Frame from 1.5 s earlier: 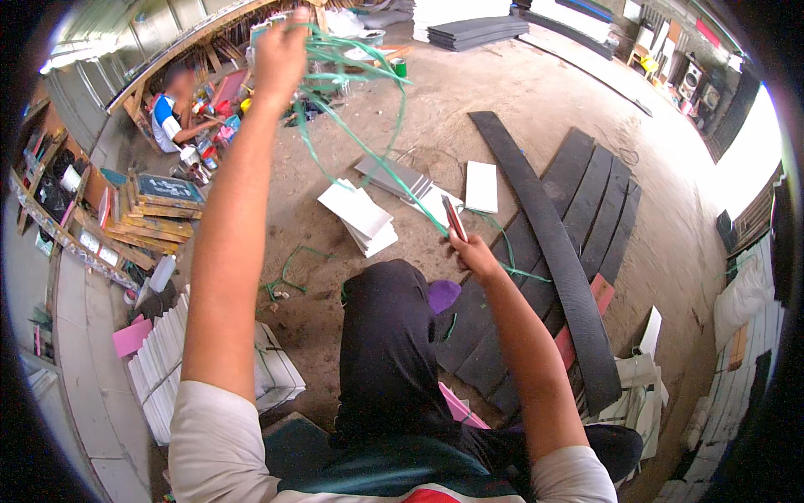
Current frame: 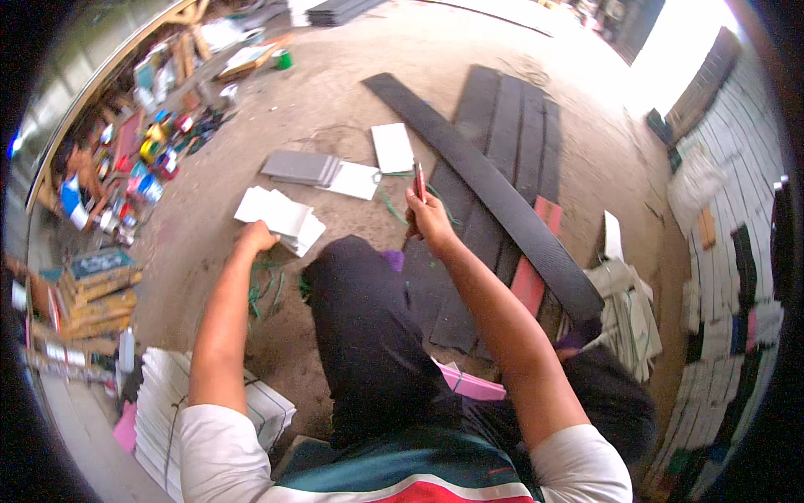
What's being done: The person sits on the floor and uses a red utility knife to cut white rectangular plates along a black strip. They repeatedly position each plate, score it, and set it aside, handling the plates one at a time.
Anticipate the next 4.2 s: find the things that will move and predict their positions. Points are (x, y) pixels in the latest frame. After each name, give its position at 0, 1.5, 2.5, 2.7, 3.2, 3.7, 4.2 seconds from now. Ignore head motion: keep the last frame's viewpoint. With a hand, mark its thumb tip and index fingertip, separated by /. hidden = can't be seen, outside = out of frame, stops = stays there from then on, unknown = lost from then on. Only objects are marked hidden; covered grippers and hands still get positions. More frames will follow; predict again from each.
red utility knife: (420, 184) (582, 317) (601, 297) (604, 295) (609, 290) (596, 281) hidden
long black foam strip: (484, 176) (512, 204) (553, 203) (559, 201) (553, 197) (545, 188) (542, 179)
red cutting board: (536, 254) (536, 254) (533, 267) (531, 266) (499, 262) (522, 219) (522, 219)
bunch of green twine: (260, 287) hidden hidden hidden hidden (234, 267) (234, 267)
left hand: (276, 237)/(263, 236) (506, 262)/(496, 268) (529, 315)/(515, 274) (528, 312)/(517, 268) (492, 316)/(479, 276) (564, 263)/(550, 239) (490, 187)/(489, 192)
right hand: (407, 190)/(407, 203) (583, 293)/(574, 298) (605, 280)/(600, 286) (606, 276)/(602, 283) (611, 269)/(606, 276) (590, 261)/(592, 264) (528, 262)/(534, 252)

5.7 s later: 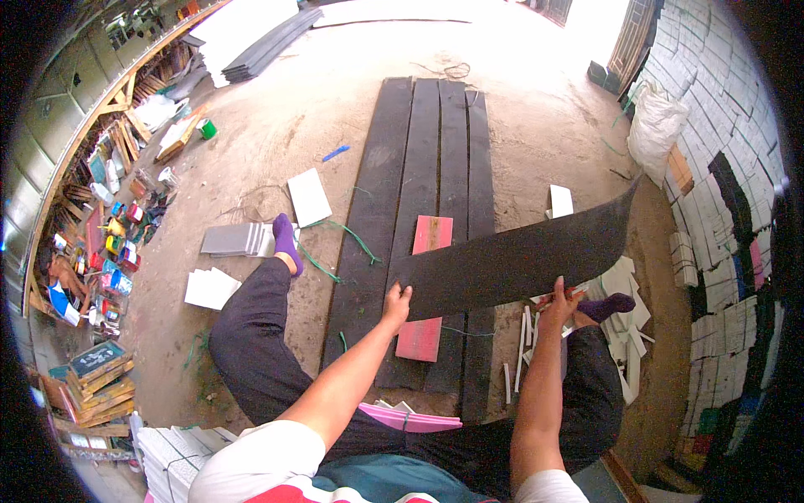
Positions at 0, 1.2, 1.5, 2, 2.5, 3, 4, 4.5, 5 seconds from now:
red utility knife: (565, 293) (473, 292) (452, 291) (457, 278) (445, 269) (400, 263) (426, 257) (482, 283) (476, 284)
long black foam strip: (515, 267) (528, 278) (525, 276) (525, 276) (518, 277) (499, 268) (494, 266) (517, 277) (517, 277)
red cutting board: (428, 245) (428, 245) (428, 245) (430, 260) (401, 267) stops
white rectangular plate: (309, 197) (309, 197) (309, 197) (309, 197) (309, 197) (309, 197) (332, 203) (429, 292) (432, 296)
left hand: (408, 285)/(406, 279) (399, 295)/(391, 286) (416, 333)/(390, 321) (442, 353)/(405, 327) (430, 344)/(387, 327) (341, 259)/(332, 260) (344, 232)/(342, 233) (390, 304)/(383, 306) (398, 315)/(389, 307)
right hand: (562, 275)/(567, 281) (518, 308)/(525, 311) (449, 308)/(458, 279) (452, 292)/(466, 275) (438, 277)/(454, 274) (397, 267)/(408, 265) (417, 254)/(418, 257) (467, 286)/(468, 283) (466, 289)/(478, 276)

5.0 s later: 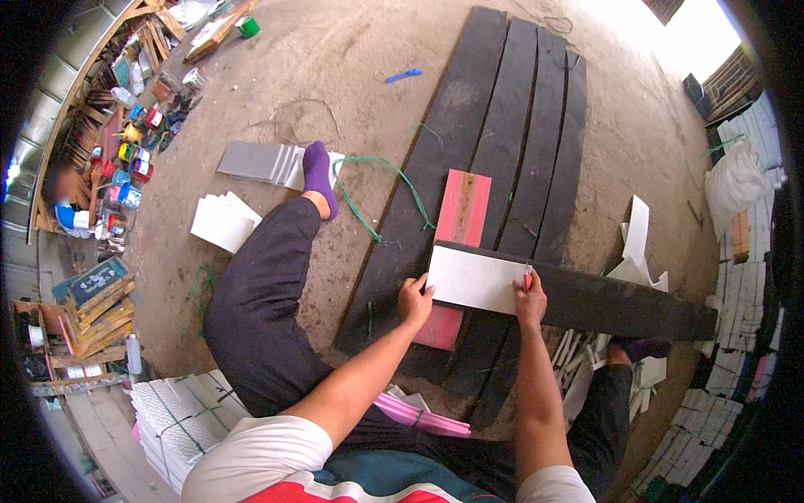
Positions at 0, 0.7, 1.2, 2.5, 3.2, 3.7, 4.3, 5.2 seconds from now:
red utility knife: (528, 279) (525, 288) (530, 315) (525, 318) (511, 307) (474, 309) (462, 305) (462, 304)
long black foam strip: (580, 302) (580, 302) (580, 302) (576, 300) (560, 291) (529, 292) (531, 294) (537, 293)
white rectangular plate: (477, 279) (477, 280) (476, 281) (474, 284) (453, 276) (414, 282) stops
left hand: (433, 287)/(425, 274) (431, 287)/(423, 273) (430, 286)/(422, 272) (429, 290)/(422, 275) (407, 281)/(398, 267) (369, 287)/(363, 273) (373, 289)/(366, 275) (436, 310)/(454, 286)
right hand: (516, 282)/(532, 270) (511, 290)/(536, 285) (512, 303)/(529, 317) (510, 306)/(523, 318) (495, 296)/(500, 308) (454, 305)/(471, 315) (456, 308)/(469, 295) (454, 313)/(471, 296)

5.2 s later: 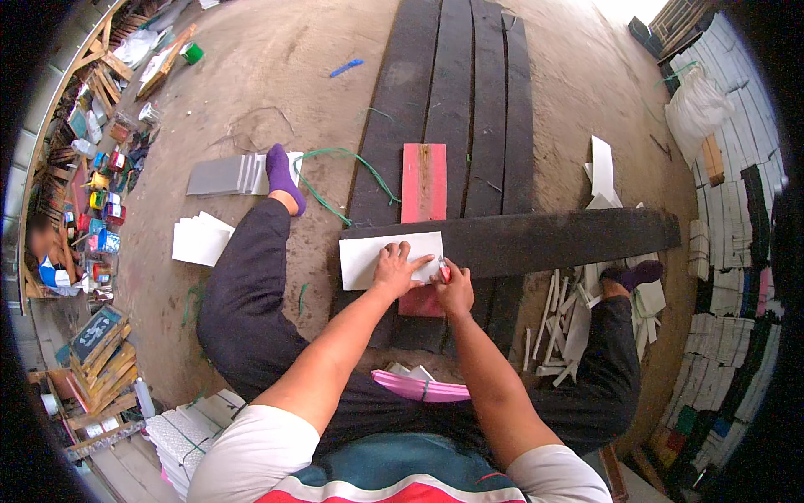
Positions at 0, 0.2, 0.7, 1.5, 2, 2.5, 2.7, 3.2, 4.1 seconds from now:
red utility knife: (445, 270) (474, 276) (461, 276) (446, 244) (445, 243) (446, 262) (446, 269) (447, 287) (455, 285)
right hand: (439, 281)/(451, 261) (461, 287)/(474, 277) (460, 290)/(459, 277) (449, 266)/(451, 237) (447, 265)/(449, 236) (444, 266)/(448, 241) (447, 280)/(450, 254) (449, 310)/(451, 284) (446, 297)/(454, 296)

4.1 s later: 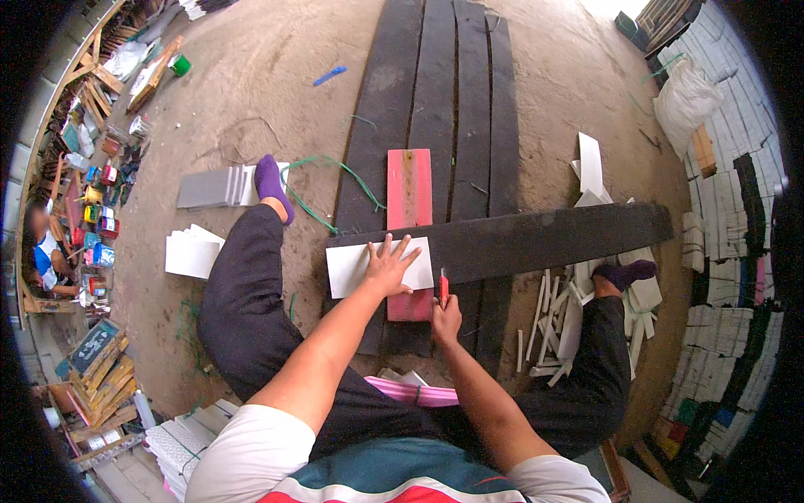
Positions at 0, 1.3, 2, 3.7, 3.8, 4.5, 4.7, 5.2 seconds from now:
red utility knife: (443, 288) hidden (434, 290) (434, 289) (435, 289) (438, 283) (434, 255) (433, 266)
right hand: (436, 301)/(443, 300) (432, 277)/(434, 255) (438, 314)/(440, 287) (439, 310)/(439, 285) (439, 312)/(439, 286) (442, 309)/(443, 281) (440, 281)/(440, 255) (433, 265)/(434, 240)

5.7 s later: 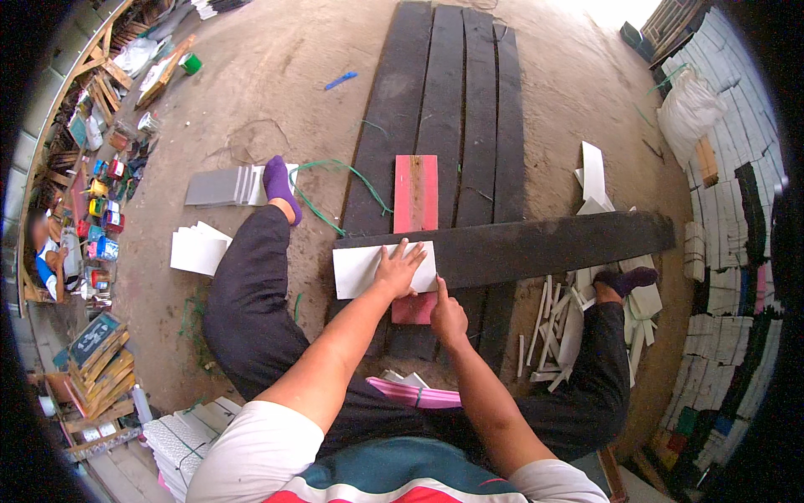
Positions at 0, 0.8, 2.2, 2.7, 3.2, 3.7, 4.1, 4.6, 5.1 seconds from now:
red utility knife: (437, 280) (450, 297) (432, 286) (429, 295) (442, 274) (444, 275) (452, 295) (411, 299) (417, 293)
white rectangular plate: (384, 269) (386, 271) (384, 272) (384, 272) (385, 275) (390, 275) (388, 271) (380, 254) (375, 248)
left hand: (412, 294)/(424, 251) (408, 287)/(417, 262) (417, 257)/(419, 265) (423, 265)/(419, 271) (348, 275)/(331, 270) (351, 278)/(343, 275) (347, 272)/(336, 269) (337, 254)/(328, 252) (334, 250)/(328, 247)
right hand: (440, 305)/(443, 278) (456, 305)/(462, 301) (440, 296)/(436, 307) (427, 306)/(428, 309) (428, 280)/(442, 272) (430, 280)/(446, 275) (425, 293)/(458, 293) (392, 316)/(434, 286) (406, 314)/(444, 285)

